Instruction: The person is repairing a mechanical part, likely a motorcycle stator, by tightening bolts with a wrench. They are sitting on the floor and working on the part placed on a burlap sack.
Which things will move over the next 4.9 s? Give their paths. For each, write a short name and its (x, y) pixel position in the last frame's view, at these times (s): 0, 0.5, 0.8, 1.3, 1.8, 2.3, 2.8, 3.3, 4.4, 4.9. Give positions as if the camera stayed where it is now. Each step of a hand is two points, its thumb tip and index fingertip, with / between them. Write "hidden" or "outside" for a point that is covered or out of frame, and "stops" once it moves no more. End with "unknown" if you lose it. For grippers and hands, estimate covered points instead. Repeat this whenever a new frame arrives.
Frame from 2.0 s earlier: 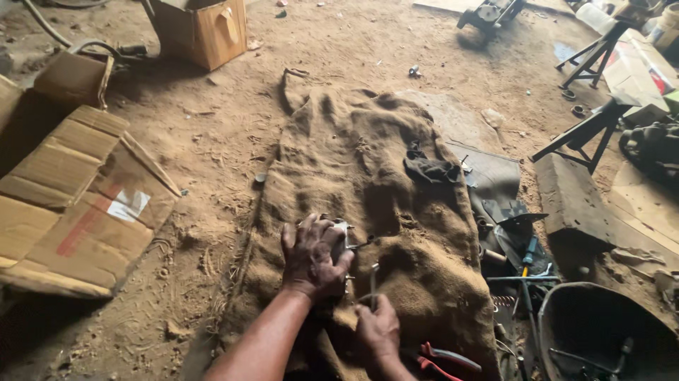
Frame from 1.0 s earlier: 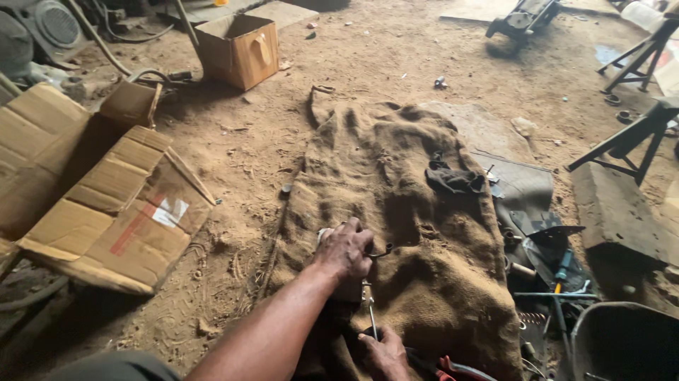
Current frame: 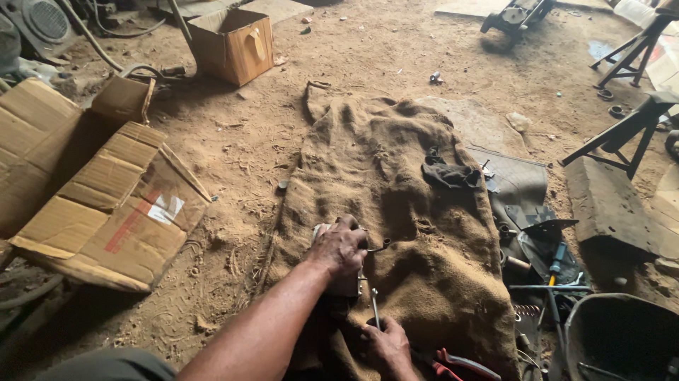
silver ring wrench: (378, 322) (387, 302) (377, 279) (374, 272) (365, 281) (361, 285) (371, 287) (373, 284) (370, 287) (368, 289)
left hand: (364, 255)/(361, 246) (359, 264)/(351, 221) (341, 235)/(343, 226) (344, 235)/(345, 227) (346, 237)/(347, 228) (350, 240)/(351, 226) (349, 239)/(350, 226) (346, 238)/(347, 227) (353, 241)/(352, 230) (351, 240)/(352, 230)
right hand: (365, 327)/(368, 326) (387, 300)/(376, 303) (387, 275)/(377, 271) (365, 258)/(358, 269) (363, 265)/(360, 277) (361, 280)/(358, 286) (374, 283)/(366, 291) (376, 272)/(370, 286) (368, 271)/(359, 279) (363, 273)/(355, 283)

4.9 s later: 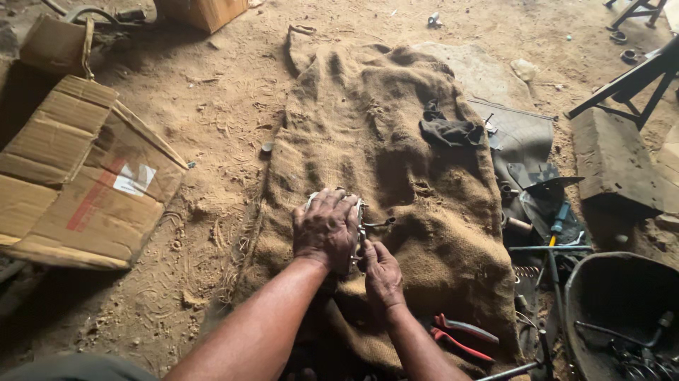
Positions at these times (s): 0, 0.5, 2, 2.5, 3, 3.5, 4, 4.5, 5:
silver ring wrench: (370, 258) (369, 257) (369, 257) (368, 259) (377, 235) (375, 233) (382, 209) (379, 206) (391, 208)
right hand: (366, 242)/(357, 252) (365, 242)/(357, 259) (366, 242)/(354, 261) (373, 248)/(357, 260) (382, 224)/(370, 230) (379, 221)/(368, 237) (371, 195)/(366, 210) (367, 198)/(366, 204) (374, 199)/(374, 199)

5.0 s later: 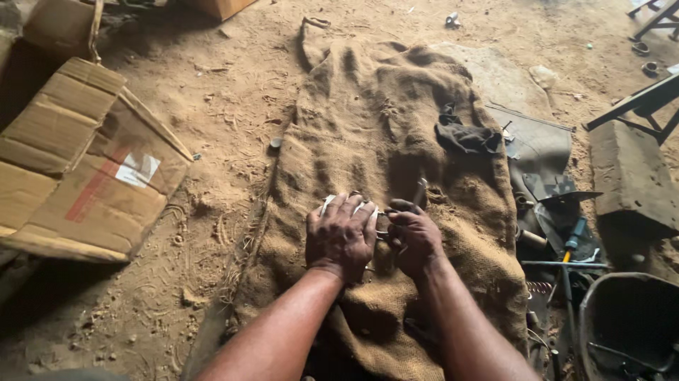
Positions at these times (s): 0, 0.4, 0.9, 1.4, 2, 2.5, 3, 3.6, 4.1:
round silver metal stator housing: (349, 233) (346, 234) (348, 231) (346, 234) (347, 216) (349, 215) (351, 250) (355, 249) (360, 247)
silver ring wrench: (407, 218) (406, 220) (402, 219) (392, 218) (395, 207) (421, 237) (405, 250) (406, 247) (410, 252)
left hand: (371, 217)/(369, 205) (368, 217)/(366, 204) (361, 217)/(362, 202) (367, 219)/(362, 203) (385, 232)/(363, 188) (369, 240)/(356, 180) (366, 282)/(362, 220) (367, 279)/(367, 226) (373, 284)/(374, 227)
right hand: (390, 208)/(389, 208) (390, 206)/(388, 207) (387, 205)/(385, 211) (378, 205)/(373, 214) (380, 192)/(377, 199) (410, 209)/(409, 226) (382, 221)/(382, 230) (384, 230)/(383, 228) (388, 230)/(390, 229)

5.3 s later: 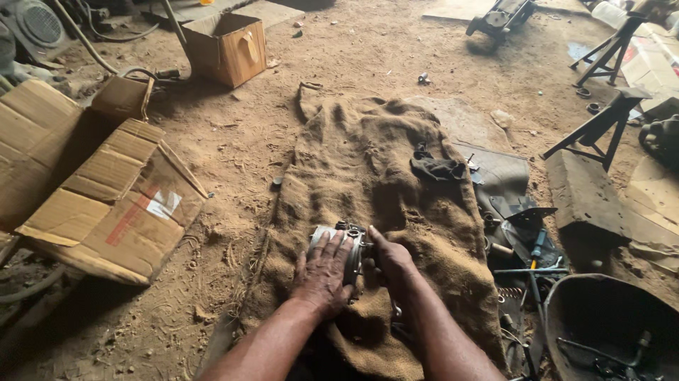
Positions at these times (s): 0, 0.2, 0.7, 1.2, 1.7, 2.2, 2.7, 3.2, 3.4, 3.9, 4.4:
right hand: (364, 241)/(362, 245) (364, 241)/(363, 244) (367, 241)/(365, 243) (366, 241)/(367, 244) (370, 242)/(370, 238) (366, 244)/(367, 238) (366, 246)/(366, 240) (397, 255)/(393, 247) (402, 257)/(398, 250) (378, 250)/(378, 245) (371, 248)/(373, 242)

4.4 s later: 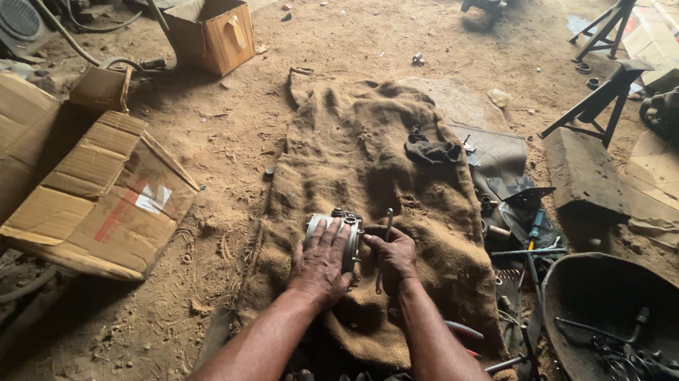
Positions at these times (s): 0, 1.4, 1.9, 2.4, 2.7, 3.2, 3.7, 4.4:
silver ring wrench: (384, 252) (380, 267) (375, 269) (376, 267) (380, 262) (380, 264) (375, 261) (373, 247)
right hand: (366, 235)/(367, 229) (377, 244)/(367, 239) (371, 245)/(365, 238) (370, 243)/(361, 238) (368, 240)/(363, 237) (367, 243)/(361, 234) (360, 226)/(356, 241) (357, 226)/(357, 235)

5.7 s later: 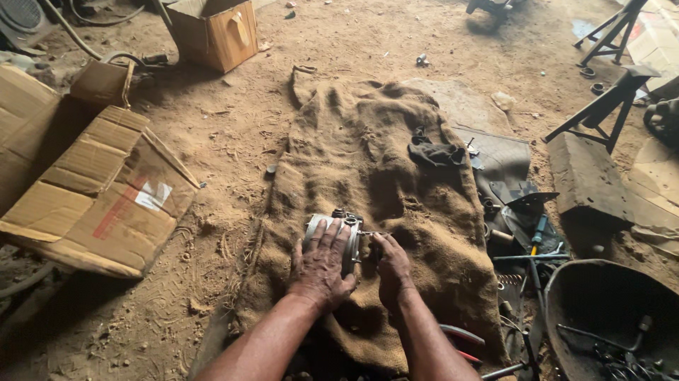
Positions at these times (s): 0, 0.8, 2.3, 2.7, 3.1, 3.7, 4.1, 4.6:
silver ring wrench: hidden (373, 280) (351, 336) (345, 340) (353, 333) (389, 273) (397, 206) (380, 208)
left hand: (352, 276)/(345, 225) (354, 269)/(344, 224) (352, 267)/(340, 221) (360, 268)/(338, 227) (353, 262)/(352, 218) (361, 256)/(357, 217) (357, 255)/(354, 210) (359, 257)/(358, 216)
right hand: (381, 236)/(372, 236) (365, 234)/(365, 243) (360, 287)/(368, 288) (353, 334)/(352, 323) (360, 345)/(360, 338) (382, 275)/(383, 276) (397, 201)/(389, 203) (376, 207)/(371, 212)

